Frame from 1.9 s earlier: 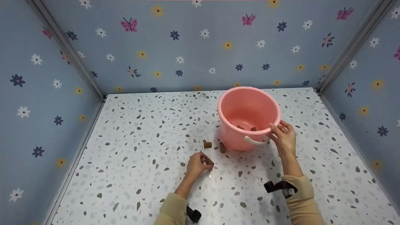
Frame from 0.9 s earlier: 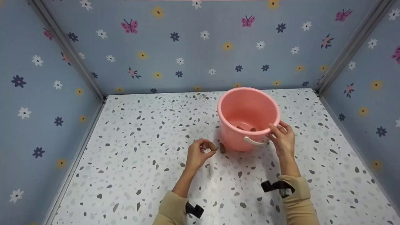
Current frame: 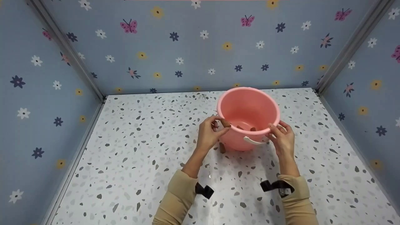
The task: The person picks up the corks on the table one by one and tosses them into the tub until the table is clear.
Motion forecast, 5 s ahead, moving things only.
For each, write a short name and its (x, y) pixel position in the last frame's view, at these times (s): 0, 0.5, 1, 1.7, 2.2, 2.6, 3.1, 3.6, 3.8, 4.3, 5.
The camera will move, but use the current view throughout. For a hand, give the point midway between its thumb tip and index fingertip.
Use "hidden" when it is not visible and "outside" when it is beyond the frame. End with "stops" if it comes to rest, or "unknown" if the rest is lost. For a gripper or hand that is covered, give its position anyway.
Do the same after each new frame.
brown cork: (225, 123) (231, 112) (235, 105) (231, 123) stops
left hand: (222, 121) (228, 110) (232, 104) (231, 101) (223, 99) (213, 100) (203, 108) (200, 122) (199, 128) (200, 138) (202, 142)

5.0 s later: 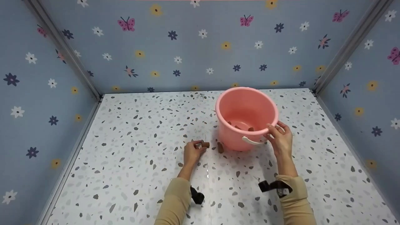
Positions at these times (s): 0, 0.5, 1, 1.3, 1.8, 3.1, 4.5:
brown cork: (206, 144) (206, 145) (204, 143) (203, 140) (203, 134) (212, 115) (239, 104)
left hand: (200, 142) (199, 142) (198, 141) (197, 139) (197, 132) (206, 113) (233, 101)

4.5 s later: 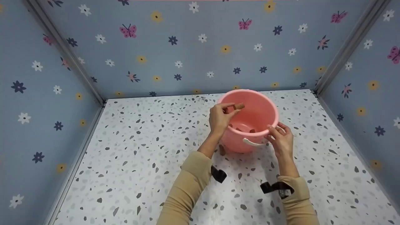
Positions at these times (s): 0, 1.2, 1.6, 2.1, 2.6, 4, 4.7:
brown cork: (239, 106) (239, 129) stops
left hand: (233, 104) (223, 110) (216, 117) (212, 129) (214, 139) (218, 147) (218, 146)

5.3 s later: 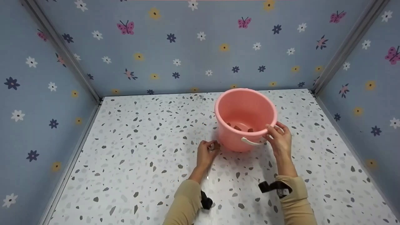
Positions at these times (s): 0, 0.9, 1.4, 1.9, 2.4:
brown cork: (216, 145) (208, 132) (207, 124) (214, 118) (230, 110)
left hand: (213, 142) (204, 128) (204, 121) (211, 115) (226, 108)

